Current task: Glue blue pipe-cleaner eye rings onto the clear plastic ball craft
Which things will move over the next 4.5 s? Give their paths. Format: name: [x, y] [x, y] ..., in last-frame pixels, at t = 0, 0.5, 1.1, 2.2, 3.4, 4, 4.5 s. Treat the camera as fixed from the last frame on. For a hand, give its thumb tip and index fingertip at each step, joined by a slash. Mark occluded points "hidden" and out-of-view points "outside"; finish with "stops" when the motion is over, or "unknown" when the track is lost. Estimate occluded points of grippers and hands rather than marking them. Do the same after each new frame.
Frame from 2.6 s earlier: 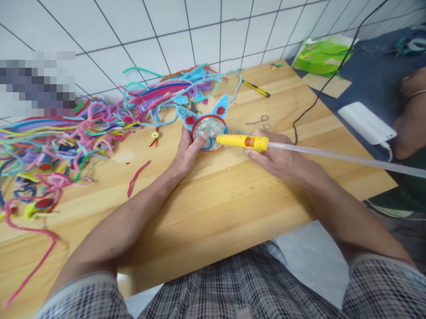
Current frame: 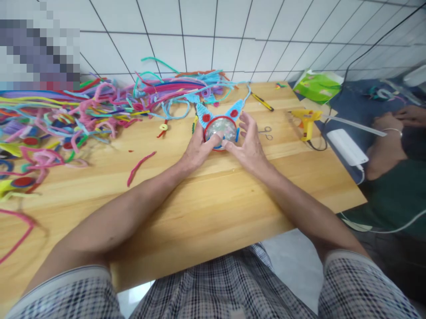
right hand: [218, 143]/[237, 110] [215, 143]/[233, 111] [214, 143]/[232, 111] [217, 142]/[231, 114] [227, 140]/[237, 120] [229, 142]/[233, 128] [226, 141]/[227, 129]

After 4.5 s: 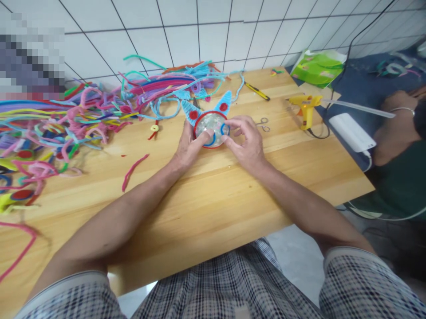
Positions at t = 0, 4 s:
yellow hot glue gun: [308, 105] [270, 111]
right hand: [219, 137]/[220, 125] [259, 125]/[257, 119]

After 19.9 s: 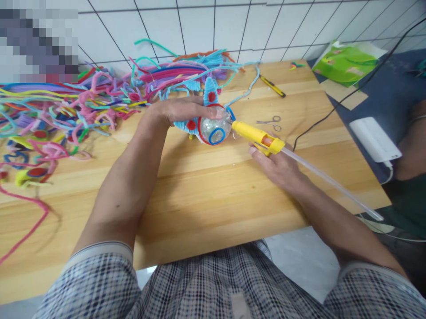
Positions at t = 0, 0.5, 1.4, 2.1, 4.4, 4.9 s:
yellow hot glue gun: [258, 137] [256, 139] [259, 139] [257, 139] [321, 119] [321, 119]
blue pipe-cleaner eye ring: [230, 114] [230, 114] [231, 114] [231, 114] [227, 121] [225, 122]
right hand: [249, 148]/[250, 148] [247, 149]/[251, 151] [249, 149]/[250, 150] [248, 148]/[247, 147] [225, 124]/[220, 116] [221, 125]/[219, 118]

